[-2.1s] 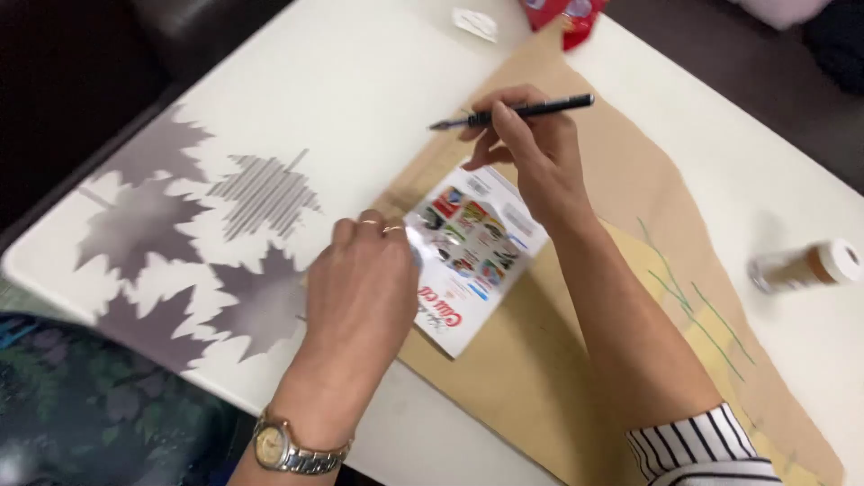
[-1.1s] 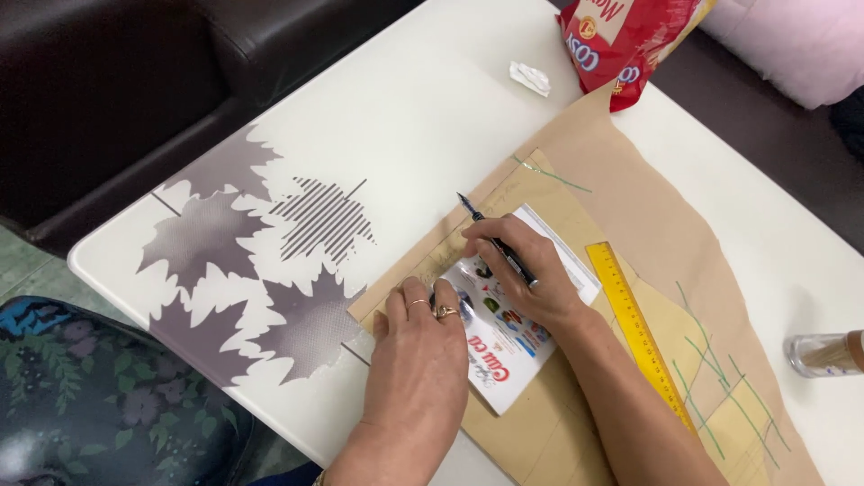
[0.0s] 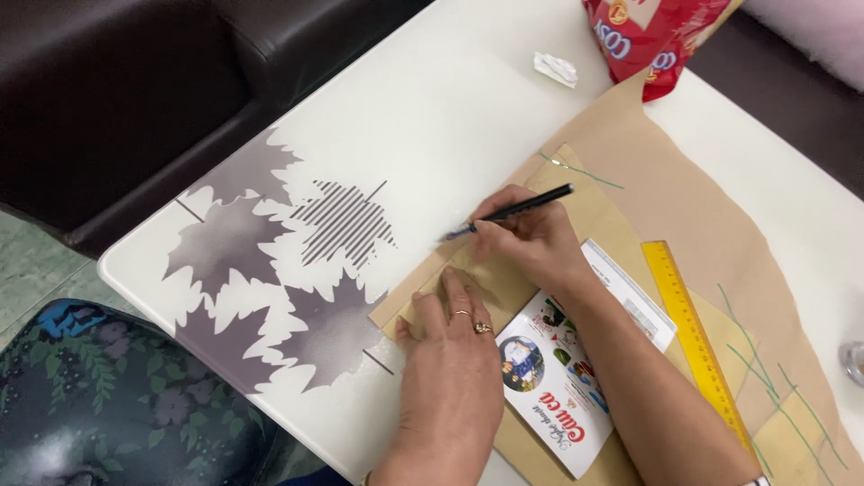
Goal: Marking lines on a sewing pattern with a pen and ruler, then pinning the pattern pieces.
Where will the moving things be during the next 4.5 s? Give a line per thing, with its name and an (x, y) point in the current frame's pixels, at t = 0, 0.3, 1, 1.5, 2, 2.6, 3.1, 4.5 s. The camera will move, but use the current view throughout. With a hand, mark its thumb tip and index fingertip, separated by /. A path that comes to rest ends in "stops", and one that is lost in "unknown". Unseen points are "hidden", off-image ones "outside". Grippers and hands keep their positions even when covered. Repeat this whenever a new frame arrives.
black pen: (508, 212) (513, 219) (514, 215) (513, 214) (512, 212) (624, 222) outside (666, 442)
left hand: (477, 345)/(463, 277) (484, 341)/(468, 281) (482, 345)/(465, 282) (480, 343)/(466, 283) (485, 342)/(463, 277) (532, 378)/(468, 290) (517, 374)/(464, 305) (597, 463)/(567, 351)
right hand: (475, 225)/(476, 218) (487, 232)/(479, 231) (489, 231)/(480, 236) (487, 229)/(477, 231) (484, 226)/(477, 229) (590, 221)/(574, 210) outside (628, 450)/(643, 400)

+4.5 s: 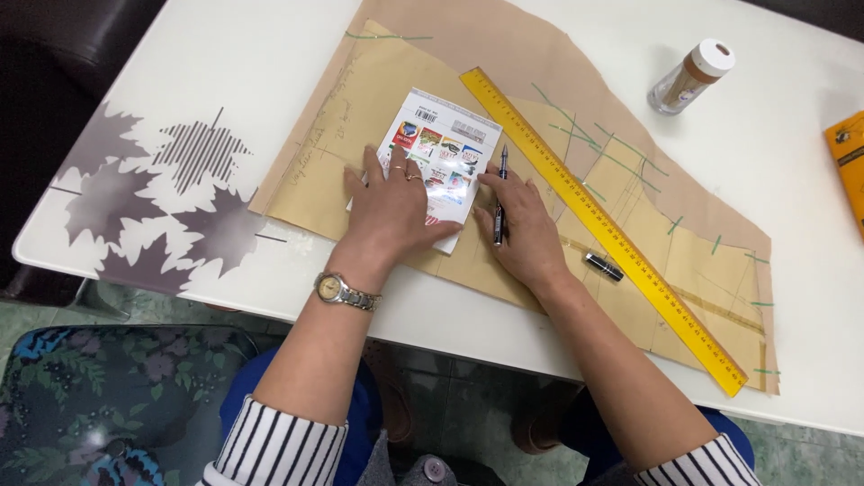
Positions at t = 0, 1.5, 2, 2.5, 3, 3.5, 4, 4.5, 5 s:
black pen: (501, 197) (506, 197) (510, 197) (511, 197) (686, 184) outside outside outside outside
white booklet with colorful pictures: (427, 169) (393, 159) stops
left hand: (451, 228)/(408, 166) (429, 228)/(382, 155) (445, 236)/(425, 170) (445, 234)/(425, 170) (442, 224)/(423, 169) (464, 217)/(449, 163) (483, 222)/(477, 171) (530, 237)/(527, 188) (535, 232)/(528, 186)
right hand: (477, 214)/(479, 179) (482, 211)/(482, 178) (485, 212)/(486, 179) (486, 210)/(486, 179) (646, 172)/(647, 149) outside/(863, 237) outside outside (838, 300)/(800, 286)

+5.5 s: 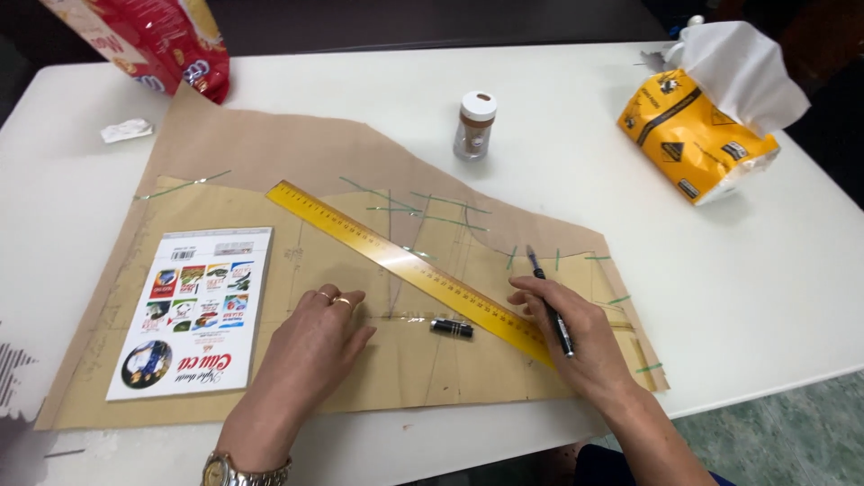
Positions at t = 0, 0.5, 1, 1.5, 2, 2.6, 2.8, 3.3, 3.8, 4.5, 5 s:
black pen: (549, 301) (534, 307) (540, 305) (529, 307) (516, 307) (538, 286) (537, 279) (496, 274) (505, 258) (522, 305) (510, 314)
black pen cap: (452, 327) (452, 327) (452, 327) (452, 327) (452, 327) (452, 327) (452, 327) (452, 327) (456, 330) (434, 289) (451, 313)
left hand: (368, 329)/(357, 296) (352, 328)/(348, 295) (331, 324)/(324, 296) (277, 318)/(269, 289) (279, 313)/(263, 292) (269, 323)/(261, 294) (281, 320)/(269, 294) (310, 321)/(301, 291) (445, 331)/(457, 314) (426, 290)/(437, 274) (446, 299)/(458, 282)
right hand: (532, 303)/(510, 282) (512, 320)/(499, 297) (515, 327)/(505, 292) (508, 330)/(498, 298) (496, 330)/(490, 295) (548, 317)/(516, 264) (537, 320)/(519, 257) (574, 287)/(555, 241) (489, 274)/(492, 251) (536, 312)/(521, 290) (533, 319)/(513, 297)

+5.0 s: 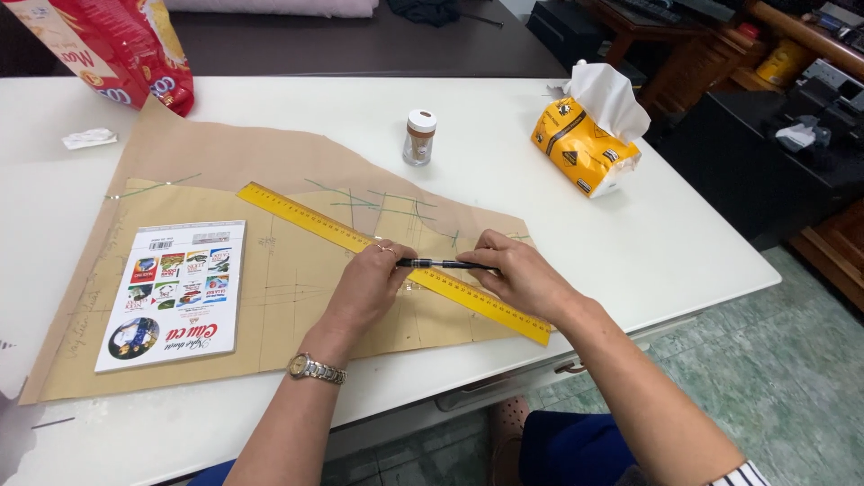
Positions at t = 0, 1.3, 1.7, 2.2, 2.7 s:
black pen: (456, 265) (453, 188) (463, 189) hidden hidden
black pen cap: (413, 262) (433, 178) (442, 178) hidden hidden
left hand: (406, 266)/(414, 254) (381, 229)/(381, 228) (408, 245)/(406, 246) unknown
right hand: (474, 271)/(458, 259) (464, 198)/(454, 186) (562, 219)/(554, 201) outside unknown

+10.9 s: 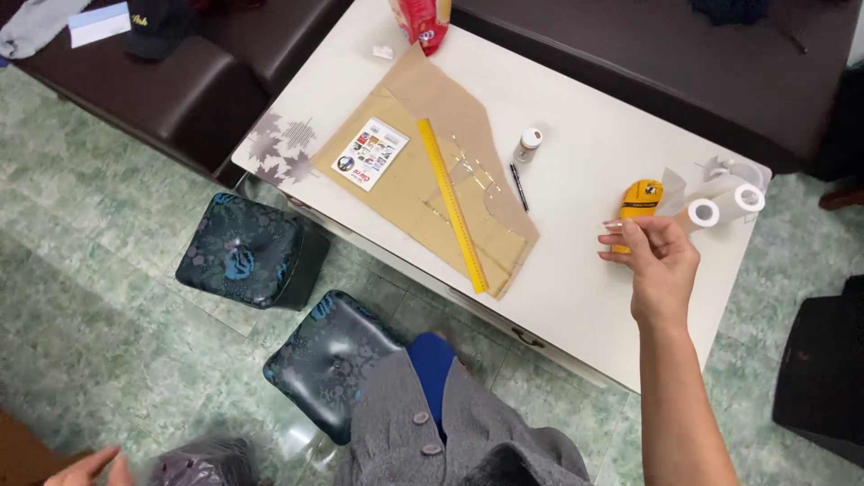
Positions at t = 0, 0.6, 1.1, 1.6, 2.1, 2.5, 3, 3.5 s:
right hand: (628, 221)/(630, 222) (616, 212)/(621, 217) (475, 162)/(477, 162) (466, 183)/(468, 180) (481, 225)/(483, 219) (484, 212)/(486, 216) (456, 205)/(457, 206) (439, 202)/(440, 202)

